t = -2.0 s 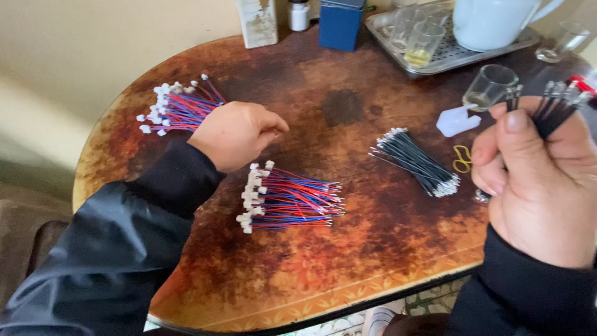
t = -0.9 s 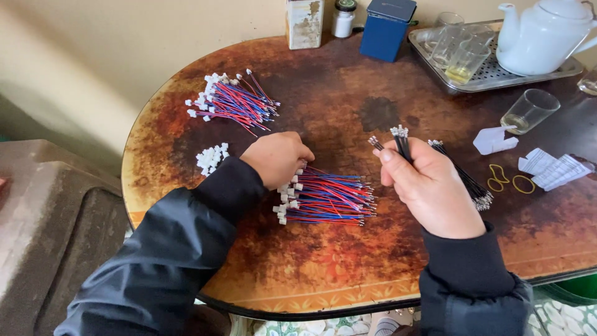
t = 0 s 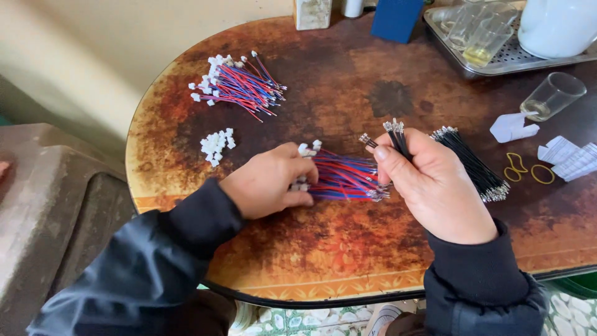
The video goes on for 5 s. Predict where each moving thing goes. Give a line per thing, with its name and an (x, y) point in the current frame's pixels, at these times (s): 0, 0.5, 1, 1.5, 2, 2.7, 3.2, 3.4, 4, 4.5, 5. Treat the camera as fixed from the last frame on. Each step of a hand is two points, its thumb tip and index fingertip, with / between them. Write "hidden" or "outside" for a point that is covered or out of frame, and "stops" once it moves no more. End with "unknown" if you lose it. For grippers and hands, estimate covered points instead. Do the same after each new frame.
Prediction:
handful of black wires: (399, 146) (381, 162) (379, 156) (375, 168) (366, 168) (371, 167) (358, 167) (359, 168) (347, 169) (468, 132) (438, 132)
bundle of red and blue wires with white connectors: (340, 176) (337, 159) (337, 148) stops
red and blue wire lead with white connector: hidden hidden (326, 152) (337, 174) (330, 174) (331, 170) (324, 174) (324, 176) (323, 177) (348, 211) (343, 213)
left hand: (311, 204)/(313, 184) (313, 165)/(315, 161) (312, 155)/(312, 145) (346, 180)/(344, 173) (332, 172)/(334, 174) (311, 162)/(319, 159) (310, 170)/(320, 164) (310, 170)/(321, 165) (316, 172)/(324, 169) (306, 192)/(313, 193) (328, 143)/(331, 136)
right hand: (379, 149)/(379, 161) (365, 168)/(368, 184) (368, 161)/(365, 164) (357, 171)/(355, 179) (342, 176)/(343, 180) (346, 169)/(353, 170) (342, 170)/(349, 173) (342, 172)/(348, 170) (334, 173)/(340, 171) (445, 129)/(423, 134) (429, 135)/(416, 149)

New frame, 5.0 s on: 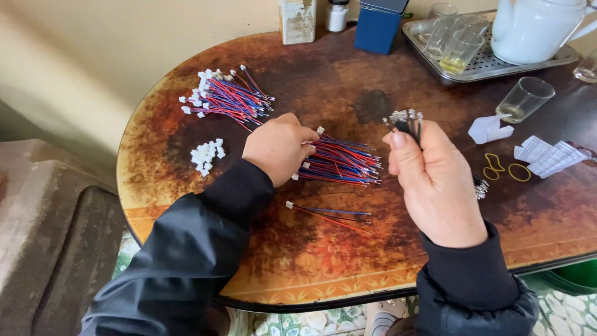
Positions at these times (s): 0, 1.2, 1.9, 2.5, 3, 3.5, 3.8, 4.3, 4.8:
handful of black wires: (409, 132) (342, 161) (355, 169) (349, 164) (346, 164) (344, 163) (337, 166) (438, 118) (409, 121)
red and blue wire lead with white connector: hidden (308, 143) (324, 168) (315, 171) (316, 174) (316, 175) (313, 174) (333, 198) (333, 202)
left hand: (312, 148)/(315, 142) (282, 145)/(287, 142) (308, 166)/(313, 164) (300, 165)/(310, 163) (300, 167)/(311, 165) (301, 168)/(310, 166) (303, 168)/(311, 167) (295, 184)/(302, 186) (301, 169)/(304, 153)
right hand: (401, 135)/(391, 149) (338, 164)/(335, 168) (331, 168)/(332, 175) (328, 167)/(330, 170) (329, 170)/(329, 173) (329, 171)/(330, 175) (324, 170)/(323, 176) (418, 120)/(398, 126) (398, 129)/(388, 137)

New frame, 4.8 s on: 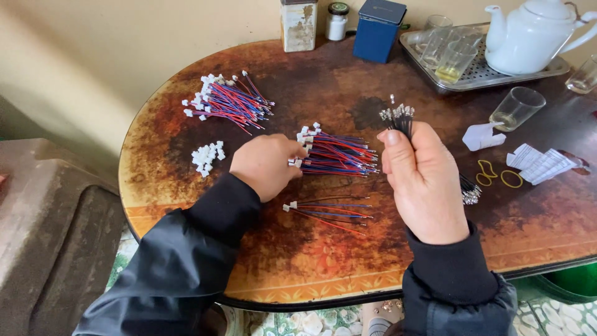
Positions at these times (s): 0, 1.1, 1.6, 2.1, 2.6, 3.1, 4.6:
handful of black wires: (402, 128) (362, 148) (354, 162) (344, 164) (345, 165) (344, 168) (377, 132)
red and blue wire lead with white connector: hidden hidden (321, 159) (309, 168) (309, 168) (309, 171) (333, 194)
left hand: (299, 173)/(302, 157) (307, 176)/(305, 174) (312, 165)/(318, 159) (306, 166)/(312, 166) (301, 165)/(310, 163) (303, 167)/(312, 164) (299, 185)/(307, 183)
right hand: (392, 135)/(382, 143) (353, 154)/(359, 173) (339, 163)/(337, 172) (325, 165)/(324, 168) (328, 167)/(330, 172) (330, 172)/(330, 179) (372, 136)/(359, 142)

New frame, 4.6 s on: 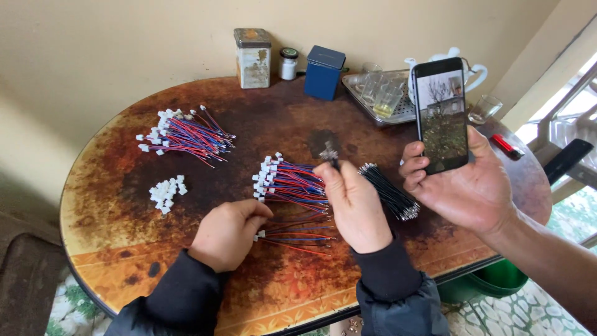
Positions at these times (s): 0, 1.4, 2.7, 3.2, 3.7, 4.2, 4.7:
handful of black wires: (332, 163) (308, 179) (310, 196) (305, 194) (299, 199) stops
red and blue wire lead with white connector: (298, 222) (283, 236) stops
red and blue wire lead with white connector: hidden hidden (277, 194) (279, 197) (272, 207) stops
left hand: (263, 216)/(271, 213) (263, 188)/(261, 187) (259, 198)/(263, 189) (260, 206)/(266, 195) (258, 210)/(257, 196) (259, 212)/(256, 200) (260, 213)/(257, 203)
right hand: (328, 168)/(317, 173) (297, 181)/(299, 189) (291, 200)/(288, 186) (292, 195)/(299, 198) (286, 204)/(294, 204) (287, 205)/(293, 202) (285, 206)/(290, 207)

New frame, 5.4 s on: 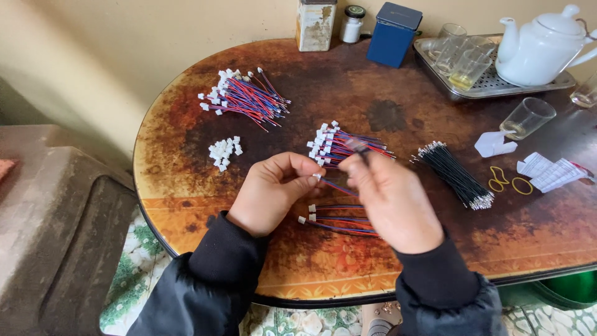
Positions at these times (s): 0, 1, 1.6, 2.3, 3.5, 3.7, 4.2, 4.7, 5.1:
handful of black wires: (360, 152) (407, 140) (342, 169) (354, 174) (347, 175) (346, 174) (341, 177) (336, 177) (425, 136)
red and blue wire lead with white connector: (339, 187) (356, 215) hidden hidden hidden hidden hidden hidden hidden
red and blue wire lead with white connector: hidden hidden (331, 174) (328, 174) (323, 180) (324, 180) (322, 180) (319, 181) (344, 207)
left hand: (317, 180)/(316, 174) (313, 158)/(313, 156) (323, 181)/(321, 170) (321, 179)/(319, 184) (311, 173)/(316, 158) (312, 175)/(317, 161) (314, 173)/(316, 160) (313, 174)/(314, 162) (307, 194)/(308, 181)
right hand: (353, 165)/(342, 167) (405, 147)/(394, 158) (342, 180)/(344, 190) (335, 177)/(338, 181) (334, 173)/(337, 173) (335, 175)/(339, 175) (331, 175)/(330, 177) (326, 175)/(325, 178) (408, 142)/(392, 148)

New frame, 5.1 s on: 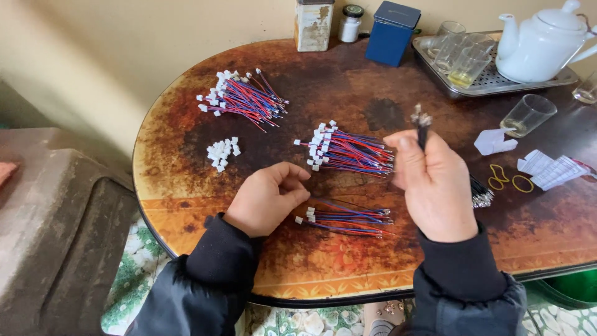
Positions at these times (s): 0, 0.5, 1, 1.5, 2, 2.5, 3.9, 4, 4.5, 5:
handful of black wires: (422, 133) (377, 149) (351, 164) (339, 174) (358, 169) (346, 174) (403, 134) (435, 128) (401, 133) (377, 143)
red and blue wire lead with white connector: hidden hidden (334, 170) (319, 174) (323, 179) (317, 180) (337, 202) (342, 207) stops
left hand: (306, 193)/(307, 180) (320, 170)/(319, 165) (318, 175)/(320, 168) (315, 175)/(315, 174) (306, 173)/(311, 165) (305, 181)/(307, 163) (302, 188)/(307, 180) (300, 188)/(310, 182) (312, 166)/(314, 163) (304, 169)/(301, 162)
right hand: (404, 139)/(389, 146) (375, 156)/(372, 165) (354, 171)/(350, 178) (328, 177)/(326, 182) (341, 173)/(349, 175) (332, 180)/(338, 181) (385, 140)/(373, 141) (416, 132)/(398, 132) (401, 142)/(387, 154) (376, 146)/(365, 153)

